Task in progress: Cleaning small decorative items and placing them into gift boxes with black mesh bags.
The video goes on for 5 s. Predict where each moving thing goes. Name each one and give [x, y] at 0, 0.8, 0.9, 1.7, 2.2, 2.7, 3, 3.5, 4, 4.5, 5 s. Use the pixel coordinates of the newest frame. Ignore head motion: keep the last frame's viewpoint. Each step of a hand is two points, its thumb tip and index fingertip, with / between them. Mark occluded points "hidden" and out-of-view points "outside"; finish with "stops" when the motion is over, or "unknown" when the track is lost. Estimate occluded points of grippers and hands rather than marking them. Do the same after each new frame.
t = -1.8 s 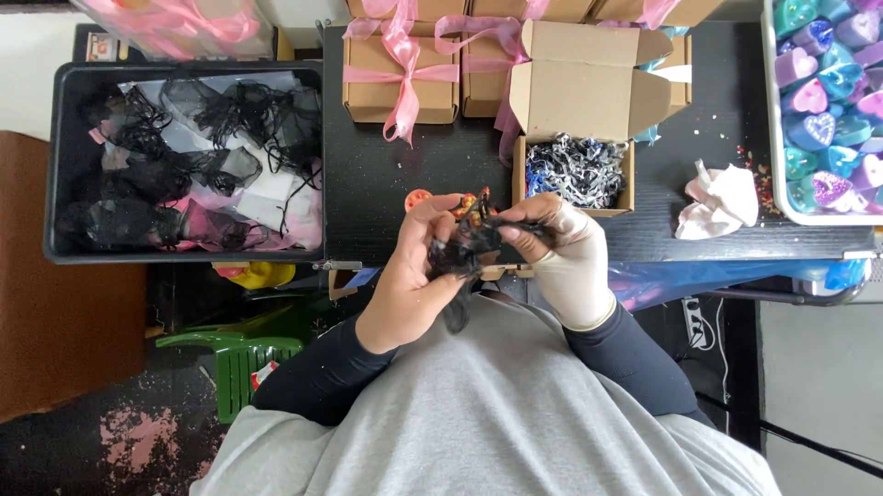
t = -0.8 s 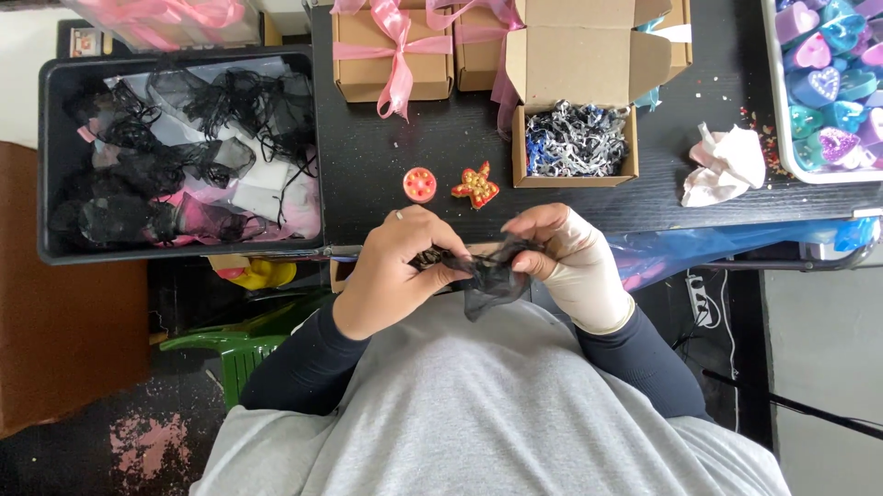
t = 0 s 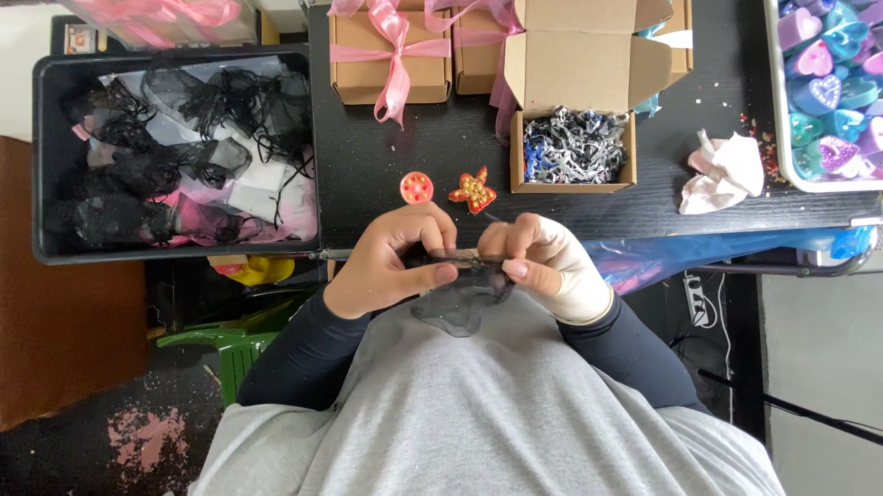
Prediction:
black mesh drawstring bag: [461, 292] [450, 277] [448, 278] [434, 256] [442, 257] [444, 253] [455, 261] [501, 252] [516, 239] [514, 258] [501, 252]
black mesh drawstring bag: [415, 255] [408, 223] [379, 220] hidden hidden hidden hidden hidden hidden hidden hidden
red and yellow star-shaped candle: [472, 190] [472, 190] [472, 190] [472, 190] [472, 190] [470, 208] [505, 204] [556, 233] [571, 212] [542, 222] [530, 227]
left hand: [458, 277]/[434, 265] [450, 237]/[454, 197] [409, 238]/[407, 161] [471, 292]/[447, 237] [462, 290]/[456, 218] [444, 275]/[441, 223] [452, 279]/[455, 230] [496, 266]/[510, 218] [516, 293]/[502, 234] [516, 300]/[502, 240] [512, 290]/[495, 223]
right hand: [507, 269]/[522, 271] [478, 303]/[501, 282] [475, 303]/[497, 277] [465, 288]/[474, 269] [452, 293]/[457, 272] [484, 219]/[460, 184] [504, 225]/[504, 189] [528, 269]/[540, 212] [540, 253]/[558, 197] [523, 256]/[537, 200] [511, 257]/[519, 204]

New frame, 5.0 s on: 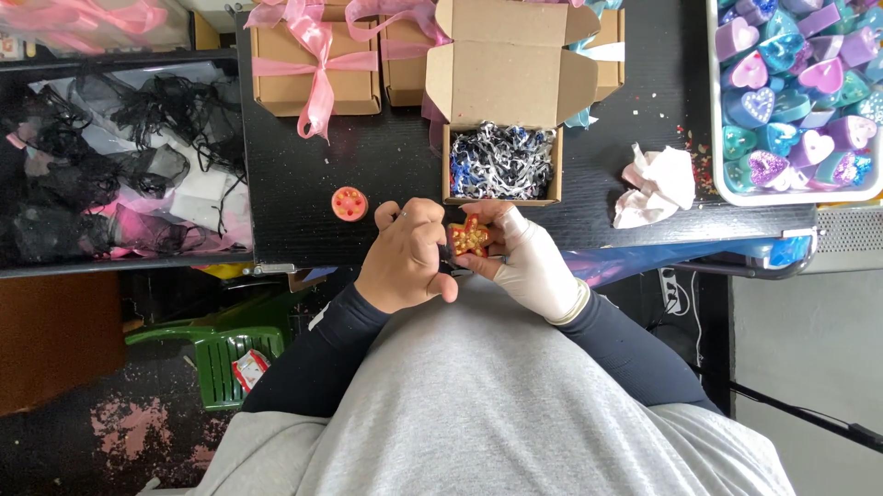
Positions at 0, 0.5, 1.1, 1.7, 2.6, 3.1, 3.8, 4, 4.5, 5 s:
black mesh drawstring bag: [448, 259] [441, 251] [457, 256] [464, 267] [468, 275] [475, 278] [476, 286] stops
red and yellow star-shaped candle: [469, 236] [467, 234] [471, 240] [487, 250] [509, 232] [514, 232] [497, 233] [498, 243] [500, 256] [503, 249]
left hand: [457, 299]/[441, 230] [444, 245]/[439, 209] [458, 241]/[447, 238] [467, 235]/[448, 228] [470, 253]/[452, 248] [486, 233]/[465, 233] [498, 270]/[480, 258] [495, 266]/[482, 255] [492, 239]/[473, 243] [477, 234]/[467, 249]
right hand: [461, 263]/[467, 209] [459, 271]/[467, 205] [466, 288]/[470, 214] [505, 282]/[480, 218] [535, 264]/[510, 203] [550, 258]/[510, 205] [516, 266]/[491, 212] [517, 277]/[494, 221] [547, 273]/[485, 228] [535, 249]/[490, 226]

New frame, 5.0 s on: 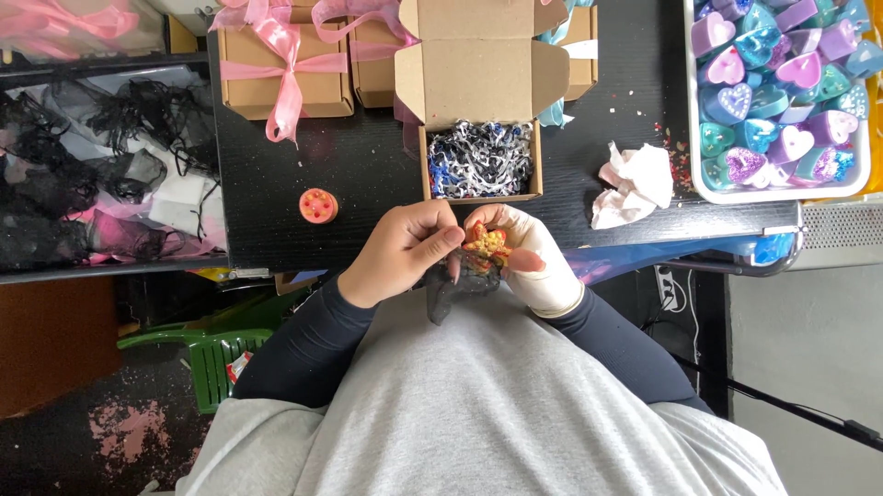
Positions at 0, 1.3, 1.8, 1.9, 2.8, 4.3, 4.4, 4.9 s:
black mesh drawstring bag: [458, 284] [458, 272] [459, 271] [458, 272] [448, 267] [471, 291] [471, 290] [460, 270]
red and yellow star-shaped candle: [484, 247] [476, 255] [481, 259] [482, 258] [512, 250] [475, 233] [472, 235] [463, 266]
left hand: [457, 232]/[449, 247] [481, 222]/[468, 225] [470, 212]/[460, 218] [460, 217]/[454, 214] [444, 300]/[449, 220] [473, 299]/[474, 281] [478, 304]/[469, 279] [475, 247]/[462, 230]
right hand: [516, 247]/[473, 224] [517, 267]/[469, 227] [518, 241]/[466, 232] [526, 230]/[472, 230] [518, 287]/[500, 212] [499, 242]/[472, 198] [492, 241]/[467, 204] [500, 252]/[458, 222]

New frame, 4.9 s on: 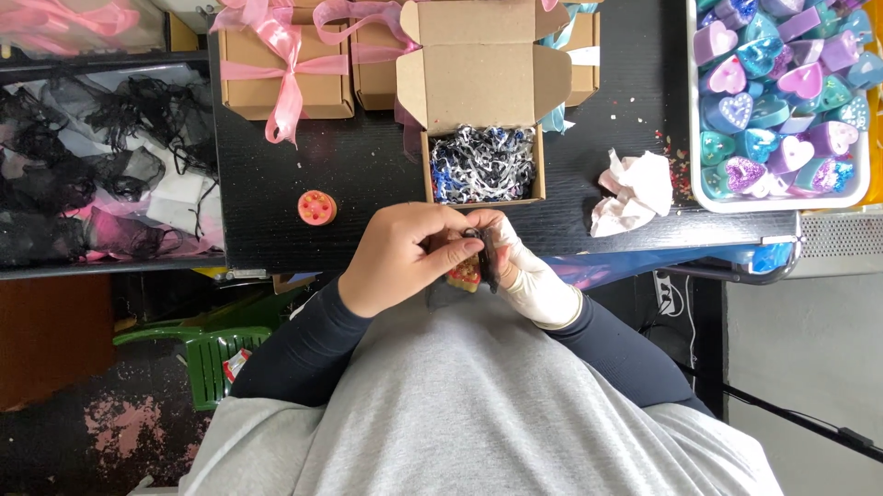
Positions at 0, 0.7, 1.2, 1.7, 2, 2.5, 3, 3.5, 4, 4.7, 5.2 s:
black mesh drawstring bag: [462, 273] [459, 253] [469, 248] [459, 234] [458, 240] [457, 245] [457, 245] [461, 247] [469, 251] stops
red and yellow star-shaped candle: [465, 269] [461, 253] [458, 249] [454, 239] [452, 242] [449, 246] [450, 245] [451, 247] [457, 252] [454, 257] [443, 258]
open cardboard box with shredded paper: [481, 131] [498, 121] [492, 132] stops
left hand: [478, 249]/[465, 233] [463, 231]/[453, 220] [468, 227]/[455, 220] [450, 233]/[435, 207] [471, 272]/[434, 228] [477, 268]/[449, 223] [483, 271]/[447, 222] [477, 270]/[450, 226] [458, 271]/[462, 224] [467, 273]/[467, 219] [460, 277]/[456, 222]
right hand: [503, 255]/[460, 224] [437, 288]/[454, 201] [453, 265]/[482, 210] [470, 239]/[484, 236] [486, 236]/[491, 230] [483, 248]/[488, 238] [477, 247]/[503, 241] [491, 238]/[507, 218] [528, 246]/[533, 215] [531, 226]/[537, 207] [529, 281]/[517, 236]

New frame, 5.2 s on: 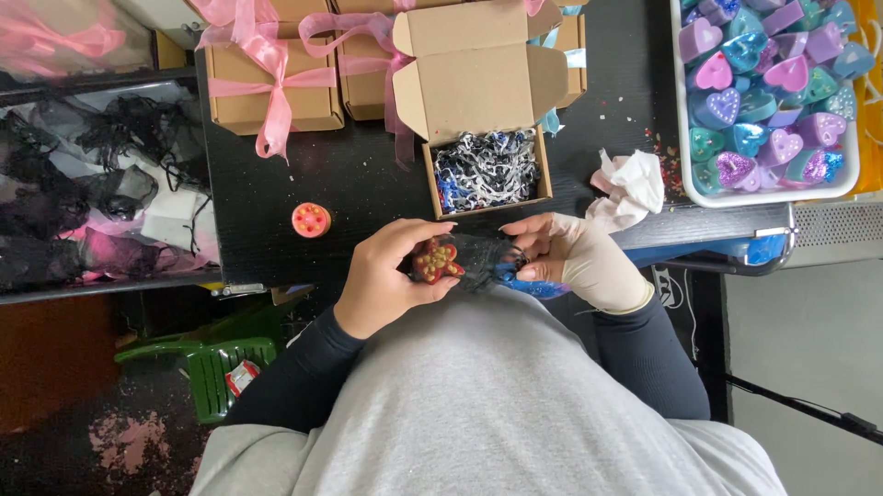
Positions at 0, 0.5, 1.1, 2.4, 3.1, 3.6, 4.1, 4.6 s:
black mesh drawstring bag: [461, 259] [456, 257] [460, 262] [460, 266] [477, 258] [573, 141] [478, 177] [465, 183]
red and yellow star-shaped candle: [436, 260] [432, 258] [440, 264] [447, 270] [477, 258] [575, 143] [477, 179] [464, 184]
left hand: [454, 279]/[447, 224] [450, 275]/[442, 222] [457, 280]/[449, 229] [474, 285]/[459, 235] [487, 271]/[473, 234] [460, 219]/[460, 193] [443, 227]/[453, 212] [436, 228]/[451, 215]
right hand: [524, 279]/[510, 235] [582, 219]/[578, 196] [521, 266]/[520, 227] [557, 218]/[575, 182] [480, 275]/[481, 218] [563, 164]/[601, 94] [477, 208]/[466, 152] [473, 201]/[473, 174]

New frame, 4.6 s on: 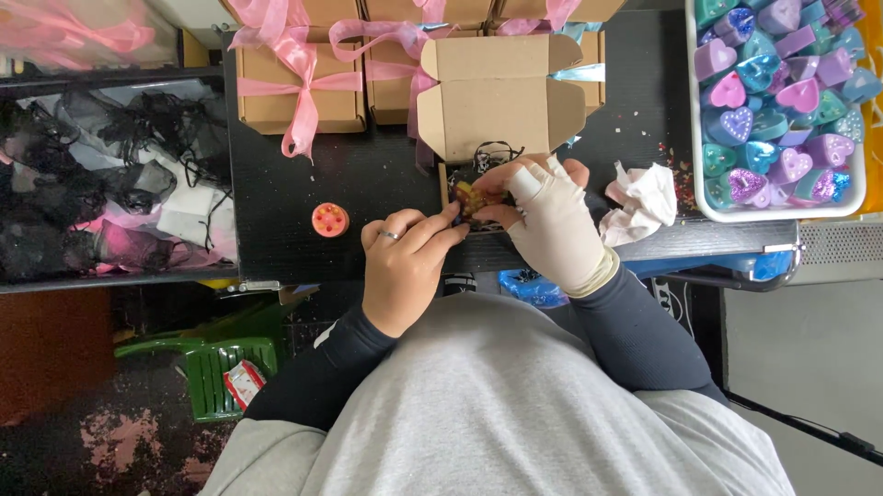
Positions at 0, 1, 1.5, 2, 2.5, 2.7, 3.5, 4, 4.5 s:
black mesh drawstring bag: hidden [319, 249] [322, 245] [431, 280] [458, 262] [468, 265] [458, 266] [463, 258] [510, 276]
round pink candle: [330, 219] [330, 219] [327, 221] [461, 272] [549, 280] [548, 273] [512, 279] [517, 241] [565, 236]
left hand: [445, 239]/[460, 227] [353, 231]/[307, 197] [356, 227]/[323, 198] [482, 300]/[465, 234] [397, 287]/[445, 201] [413, 269]/[452, 199] [396, 309]/[438, 222] [389, 285]/[434, 213] [498, 295]/[491, 245]
right hand: [483, 214]/[484, 187] [477, 235]/[472, 171] [475, 222]/[468, 172] [492, 306]/[476, 217] [542, 312]/[532, 243] [542, 301]/[537, 240] [494, 299]/[505, 256] [507, 262]/[517, 209] [571, 260]/[576, 195]

